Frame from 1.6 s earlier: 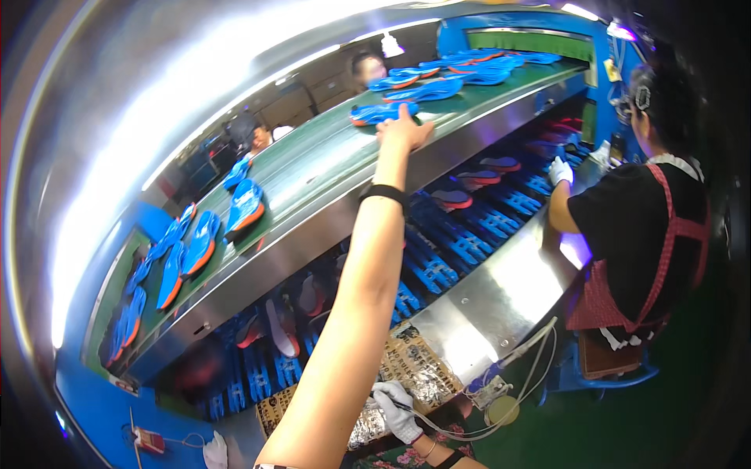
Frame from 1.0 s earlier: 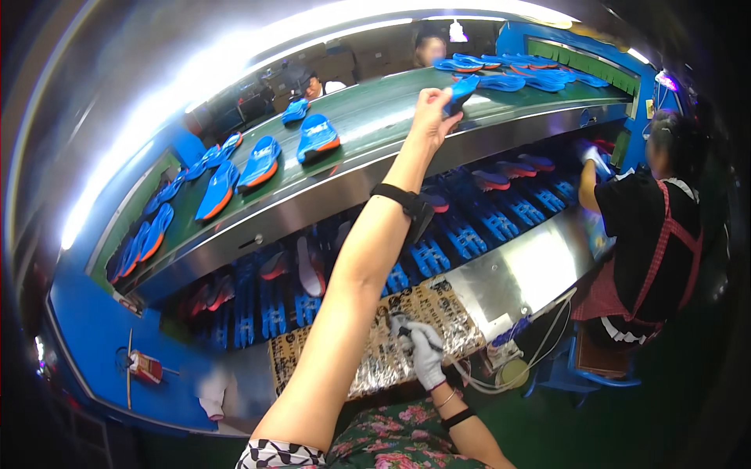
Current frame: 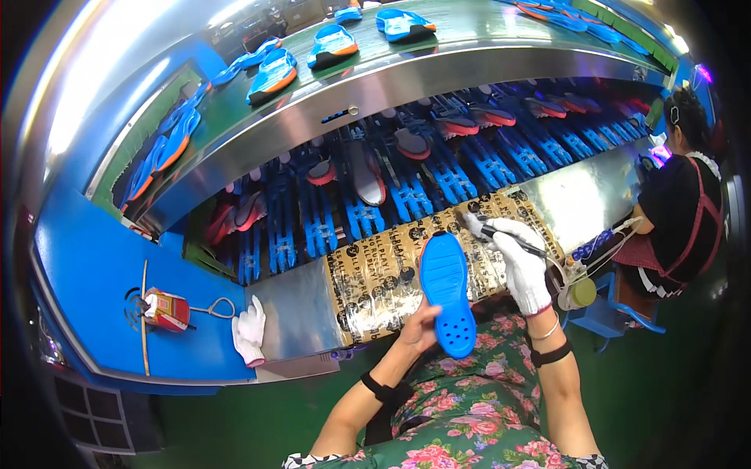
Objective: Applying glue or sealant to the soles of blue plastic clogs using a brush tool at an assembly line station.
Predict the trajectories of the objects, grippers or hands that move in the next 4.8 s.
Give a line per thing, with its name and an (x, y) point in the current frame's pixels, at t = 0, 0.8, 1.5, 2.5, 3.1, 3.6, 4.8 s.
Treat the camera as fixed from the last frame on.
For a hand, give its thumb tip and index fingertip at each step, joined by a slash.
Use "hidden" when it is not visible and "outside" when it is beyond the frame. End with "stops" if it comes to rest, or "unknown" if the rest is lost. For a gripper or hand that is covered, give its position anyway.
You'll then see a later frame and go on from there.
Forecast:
glue brush with feed tube: (502, 237) (485, 274) (471, 283) (460, 307) (454, 311) (460, 304) (478, 280)
blue and orange clog sole: (447, 293) (448, 290) (453, 279) (433, 271) (418, 246) (418, 249) (401, 269)
left hand: (435, 300)/(449, 281) (403, 276)/(450, 264) (419, 280)/(453, 266) (391, 261)/(452, 261) (380, 244)/(446, 257) (382, 229)/(439, 240) (371, 266)/(398, 250)
right hand: (498, 238)/(495, 224) (479, 282)/(477, 264) (467, 296)/(463, 278) (462, 318)/(457, 305) (454, 329)/(453, 316) (457, 327)/(456, 314) (481, 283)/(475, 272)

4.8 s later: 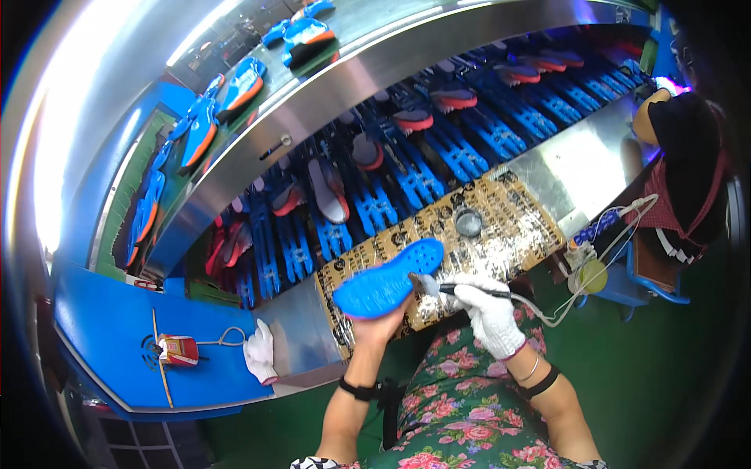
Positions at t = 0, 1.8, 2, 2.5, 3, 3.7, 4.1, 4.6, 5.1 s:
glue brush with feed tube: (458, 288) (445, 319) (440, 314) (459, 322) (442, 344) (439, 346) (464, 328) (494, 310) (518, 276)
blue and orange clog sole: (387, 281) (405, 269) (406, 263) (400, 263) (416, 256) (451, 256) (445, 251) (429, 255) (314, 22)
left hand: (356, 283)/(381, 264) (388, 287)/(433, 256) (383, 280)/(430, 252) (370, 270)/(428, 248) (379, 264)/(446, 254) (406, 254)/(458, 260) (404, 258)/(453, 260) (389, 260)/(443, 252) (272, 48)/(342, 23)
right hand: (461, 291)/(455, 280) (446, 321)/(439, 305) (440, 335)/(437, 321) (451, 329)/(447, 319) (444, 355)/(441, 347) (449, 368)/(438, 362) (465, 338)/(464, 324) (492, 318)/(492, 304) (517, 281)/(515, 267)

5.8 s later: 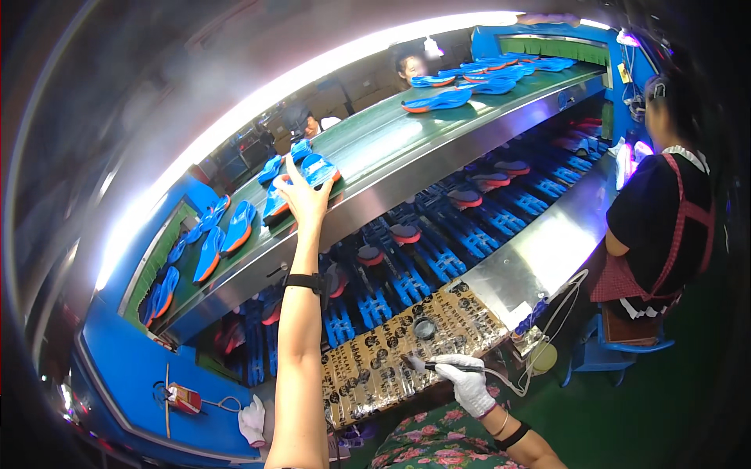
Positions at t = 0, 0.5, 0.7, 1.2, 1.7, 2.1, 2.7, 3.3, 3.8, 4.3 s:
glue brush with feed tube: (442, 367) (454, 347) (457, 339) (462, 334) (442, 338) (453, 318) (406, 345) (402, 363) (394, 373) (404, 386)
blue and orange clog sole: (438, 101) (438, 101) (438, 101) (449, 95) (382, 169) (382, 362) (398, 364) (398, 372) (389, 375) (380, 369)
left hand: (331, 180)/(287, 155) (449, 129)/(435, 112) (473, 116)/(447, 93) (455, 101)/(438, 93) (379, 204)/(365, 172) (376, 369)/(390, 359) (357, 353)/(393, 336) (366, 370)/(400, 353) (358, 371)/(392, 356) (344, 367)/(395, 359)
right hand: (439, 367)/(437, 359) (451, 348)/(447, 341) (453, 341)/(451, 335) (461, 335)/(459, 329) (435, 338)/(431, 332) (448, 317)/(446, 311) (403, 353)/(401, 339) (400, 378)/(392, 366) (391, 389)/(385, 379) (397, 399)/(393, 388)

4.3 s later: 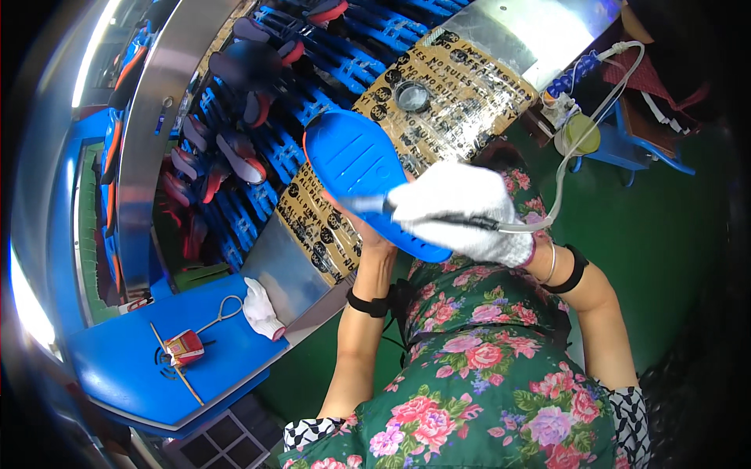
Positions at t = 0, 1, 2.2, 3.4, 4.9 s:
glue brush with feed tube: (417, 212) (426, 215) (435, 224) (404, 169) (434, 233)
blue and orange clog sole: (370, 185) (352, 167) (372, 163) (407, 200) (359, 155)
left hand: (320, 203)/(386, 164) (293, 184)/(367, 148) (331, 146)/(390, 133) (369, 220)/(422, 181) (328, 185)/(392, 129)
right hand: (413, 237)/(400, 223) (425, 239)/(418, 225) (443, 228)/(429, 217) (420, 192)/(393, 173) (441, 239)/(430, 226)

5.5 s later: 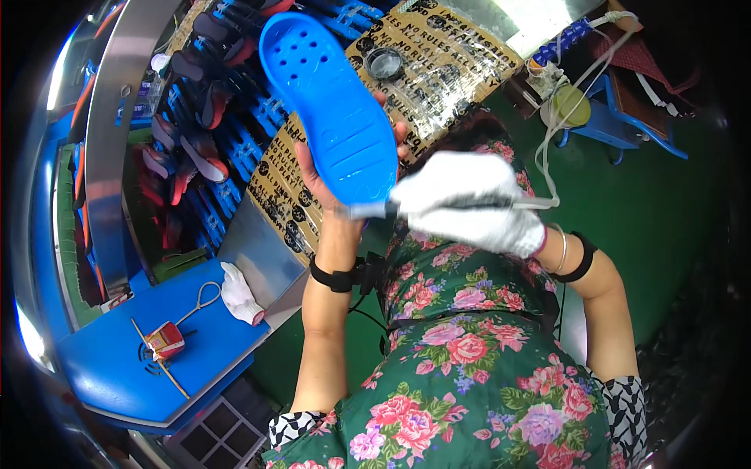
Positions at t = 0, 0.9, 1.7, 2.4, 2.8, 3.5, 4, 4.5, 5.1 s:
glue brush with feed tube: (411, 208) (402, 235) (434, 83) (498, 106) (471, 123) (463, 94) (501, 70) (467, 78) (449, 41)
blue and orange clog sole: (332, 111) (387, 101) (395, 133) (164, 9) outside stops
left hand: (283, 140)/(363, 88) (303, 127)/(391, 96) (350, 139)/(417, 125) unknown
right hand: (416, 218)/(408, 202) (421, 244)/(407, 237) (443, 112)/(426, 101) (507, 114)/(503, 98) (475, 125)/(467, 113) (461, 97)/(454, 87) (485, 70)/(478, 62) (463, 78)/(454, 69) (442, 46)/(432, 30)

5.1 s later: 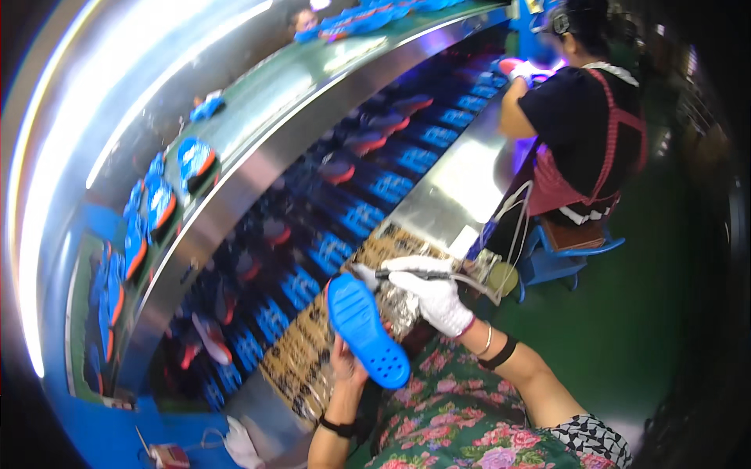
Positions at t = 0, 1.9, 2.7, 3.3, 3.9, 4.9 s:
glue brush with feed tube: (399, 274) (375, 362) (377, 356) (391, 381) (387, 381) (390, 329)
blue and orange clog sole: (365, 331) (343, 336) (325, 327) (334, 324) (366, 323) (366, 345)
left hand: (334, 330)/(366, 312) (302, 348)/(363, 321) (284, 341)/(342, 315) (286, 319)/(347, 300) (321, 297)/(377, 301) (334, 365)/(383, 332)
right hand: (395, 279)/(390, 268) (382, 367)/(371, 360) (386, 373)/(378, 364) (392, 390)/(386, 385) (399, 389)/(389, 388) (395, 334)/(386, 321)

